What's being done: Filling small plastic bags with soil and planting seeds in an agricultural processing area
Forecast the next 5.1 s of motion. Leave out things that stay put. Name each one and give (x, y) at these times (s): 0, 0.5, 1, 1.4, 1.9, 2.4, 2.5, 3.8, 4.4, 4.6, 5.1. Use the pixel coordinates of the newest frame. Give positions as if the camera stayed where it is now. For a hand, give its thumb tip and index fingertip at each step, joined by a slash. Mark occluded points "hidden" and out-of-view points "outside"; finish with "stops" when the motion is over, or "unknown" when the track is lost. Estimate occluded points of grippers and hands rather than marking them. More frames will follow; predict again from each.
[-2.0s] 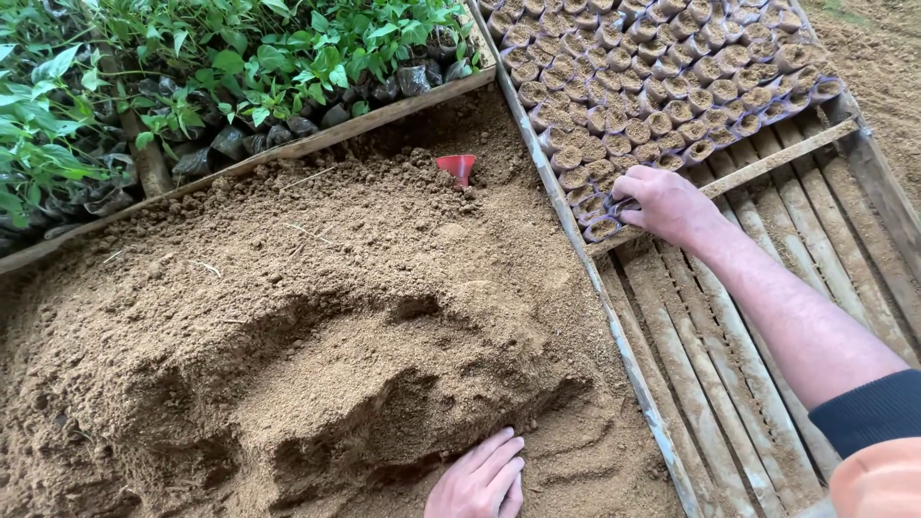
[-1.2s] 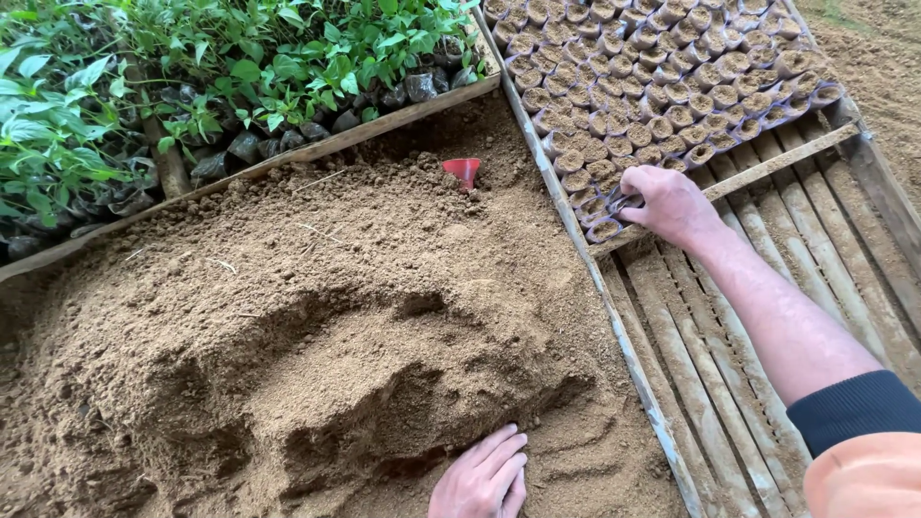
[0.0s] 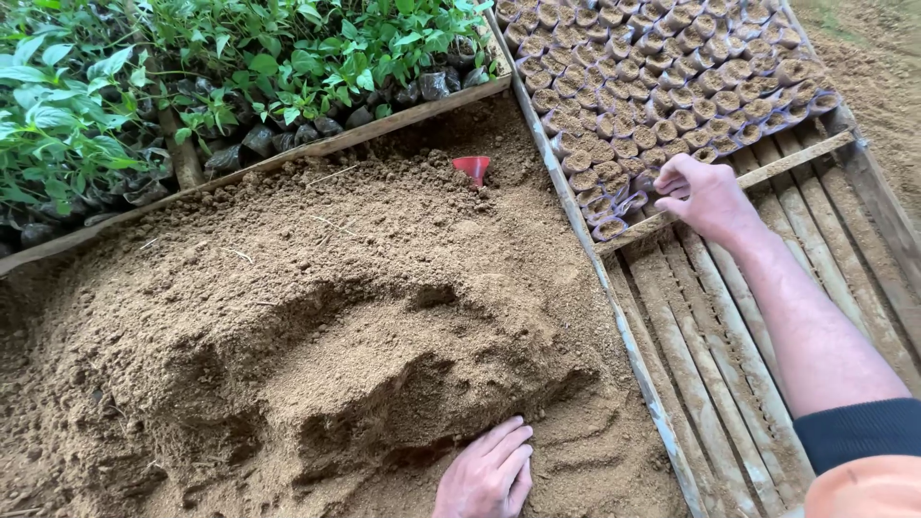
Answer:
left hand: (529, 464)/(530, 449) (494, 436)/(504, 431) (339, 433)/(400, 418) outside/(346, 490) outside outside outside outside outside outside outside
right hand: (657, 209)/(657, 187) (528, 420)/(522, 399) (465, 503)/(419, 446) outside outside (450, 498)/(409, 500) (444, 487)/(412, 488) (411, 511)/(397, 503) outside/(401, 508) outside/(400, 510) outside

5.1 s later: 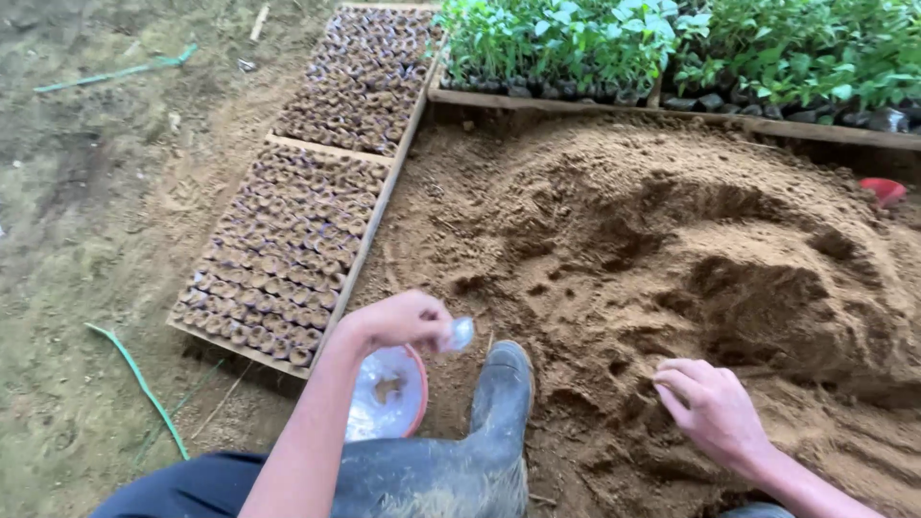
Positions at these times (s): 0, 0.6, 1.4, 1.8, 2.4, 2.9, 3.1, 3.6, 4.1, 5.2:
small clear plastic bag: (458, 334) (754, 362) (745, 375) (753, 381) (746, 374) (753, 381) (756, 384) (749, 387) (744, 381) (739, 384)
left hand: (442, 338)/(446, 351) (742, 364)/(737, 363) (761, 368)/(739, 343) (759, 367)/(756, 359) (719, 348)/(713, 332) (745, 377)/(752, 378) (746, 366)/(749, 376) (764, 389)/(762, 361) (721, 358)/(732, 367) (725, 369)/(724, 370)
right hand: (658, 391)/(654, 381) (766, 364)/(758, 364) (761, 383)/(750, 382) (761, 382)/(749, 385) (773, 382)/(759, 380) (768, 381)/(751, 389) (764, 380)/(743, 383) (762, 390)/(751, 397) (767, 392)/(749, 397) (765, 400)/(749, 400)

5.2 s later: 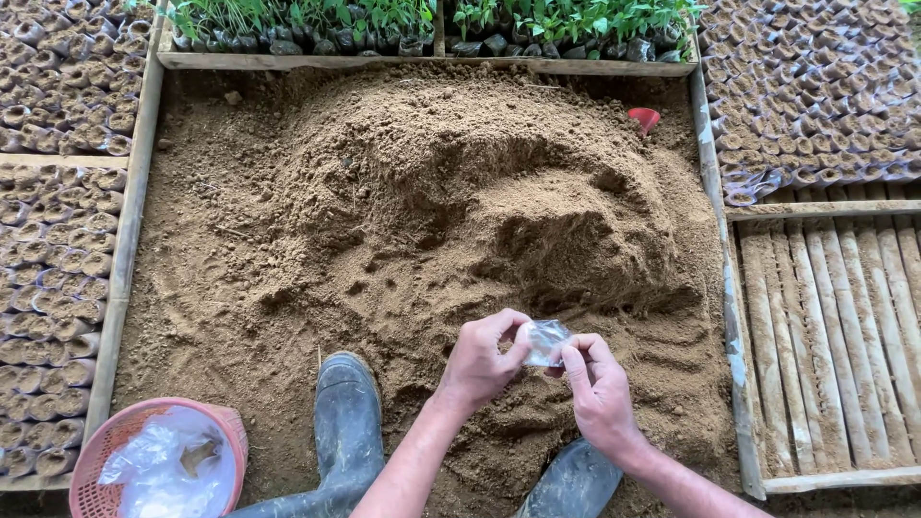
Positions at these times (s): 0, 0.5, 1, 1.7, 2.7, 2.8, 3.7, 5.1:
small clear plastic bag: (544, 342) (546, 342) (539, 344) (542, 341) (540, 342) (539, 341) (531, 347) (454, 261)
left hand: (529, 333)/(530, 332) (519, 309)/(527, 302) (528, 323)/(519, 301) (508, 302)/(507, 293) (534, 335)/(524, 313) (531, 336)/(524, 315) (539, 345)/(537, 314) (447, 249)/(435, 210)
right hand: (566, 352)/(556, 353) (568, 352)/(557, 353) (560, 359)/(548, 359) (567, 352)/(554, 351) (560, 356)/(554, 355) (554, 357)/(548, 350) (548, 357)/(547, 360) (489, 393)/(495, 322)

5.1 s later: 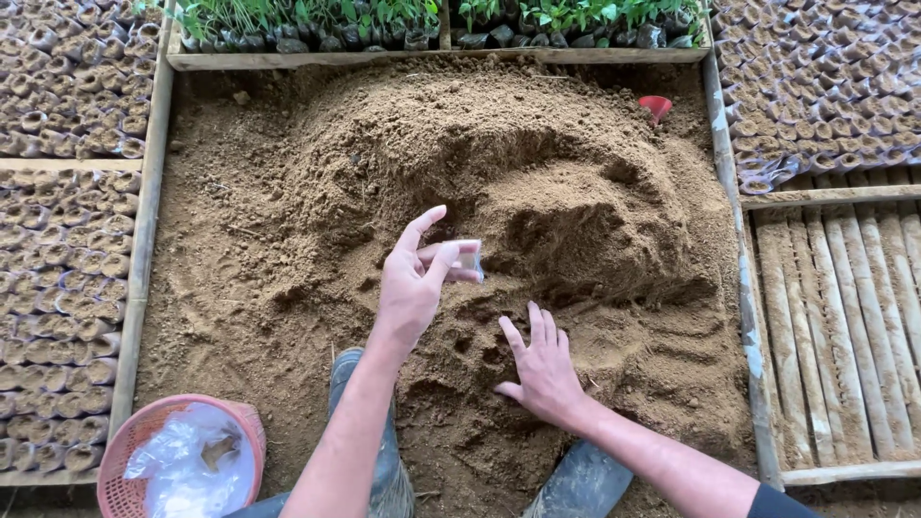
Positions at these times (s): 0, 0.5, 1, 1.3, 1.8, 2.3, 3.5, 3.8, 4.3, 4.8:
small clear plastic bag: (463, 259) (491, 314) (528, 329) (530, 332) (515, 341) stops
left hand: (456, 247)/(443, 208) (490, 291)/(502, 281) (538, 349)/(534, 351) (542, 359)/(540, 351) (524, 362)/(514, 363) (527, 374)/(524, 362) (533, 378)/(529, 355) (541, 368)/(534, 352) (525, 383)/(519, 368) (528, 373)/(528, 344)
right hand: (500, 388)/(506, 318) (536, 336)/(530, 319) (559, 328)/(539, 310) (562, 344)/(530, 323) (559, 320)/(549, 287) (545, 348)/(538, 326) (540, 356)/(527, 325) (557, 365)/(508, 323) (538, 380)/(528, 319) (546, 371)/(511, 334)

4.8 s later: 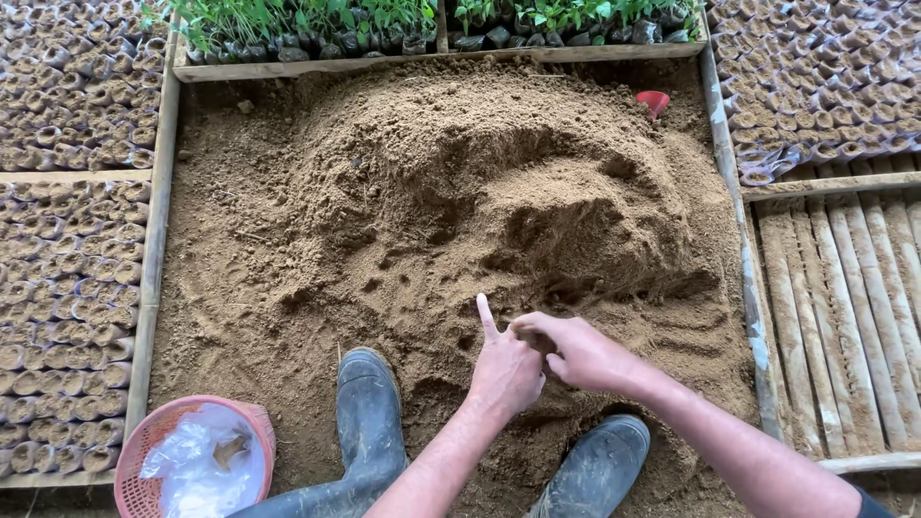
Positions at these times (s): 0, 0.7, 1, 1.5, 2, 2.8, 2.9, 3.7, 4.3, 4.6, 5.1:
left hand: (534, 370)/(534, 341) (541, 375)/(530, 360) (539, 376)/(529, 358) (537, 376)/(528, 360) (540, 376)/(529, 358) (535, 375)/(529, 363) (536, 372)/(530, 360) (532, 374)/(528, 364) (532, 370)/(531, 359) (534, 376)/(527, 363) (529, 369)/(533, 355)
right hand: (551, 366)/(516, 330) (555, 366)/(540, 322) (552, 354)/(537, 326) (560, 343)/(532, 303) (551, 354)/(523, 324) (555, 363)/(543, 337) (553, 365)/(532, 335) (562, 363)/(550, 341) (555, 353)/(521, 304) (565, 363)/(552, 343) (551, 357)/(514, 319)

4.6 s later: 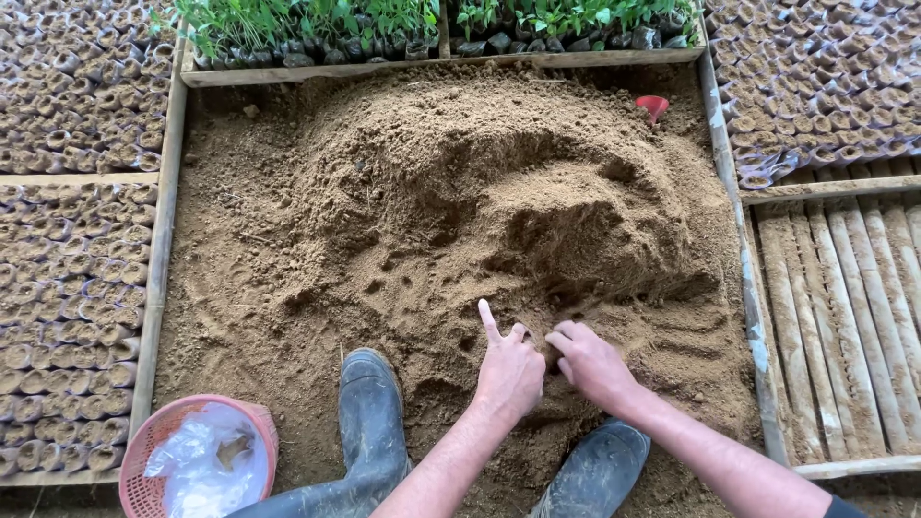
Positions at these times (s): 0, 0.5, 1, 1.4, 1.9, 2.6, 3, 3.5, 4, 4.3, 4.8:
small clear plastic bag: (528, 341) (528, 339) (526, 340) (534, 341) (534, 331) (550, 338) (547, 338) stops
left hand: (533, 376)/(526, 363) (528, 369)/(532, 355) (529, 377)/(524, 367) (541, 370)/(538, 364) (510, 324)/(518, 342) (527, 314)/(557, 322) (523, 311)/(552, 318) (517, 308)/(547, 317) (511, 314)/(553, 323) (514, 315)/(552, 330) (513, 320)/(555, 321)
right hand: (564, 363)/(550, 344) (550, 357)/(513, 319) (562, 364)/(545, 347) (548, 357)/(544, 354) (556, 337)/(546, 334) (570, 358)/(557, 311) (568, 360)/(547, 322) (577, 345)/(555, 317) (571, 360)/(541, 321) (569, 361)/(541, 324) (563, 364)/(536, 331)

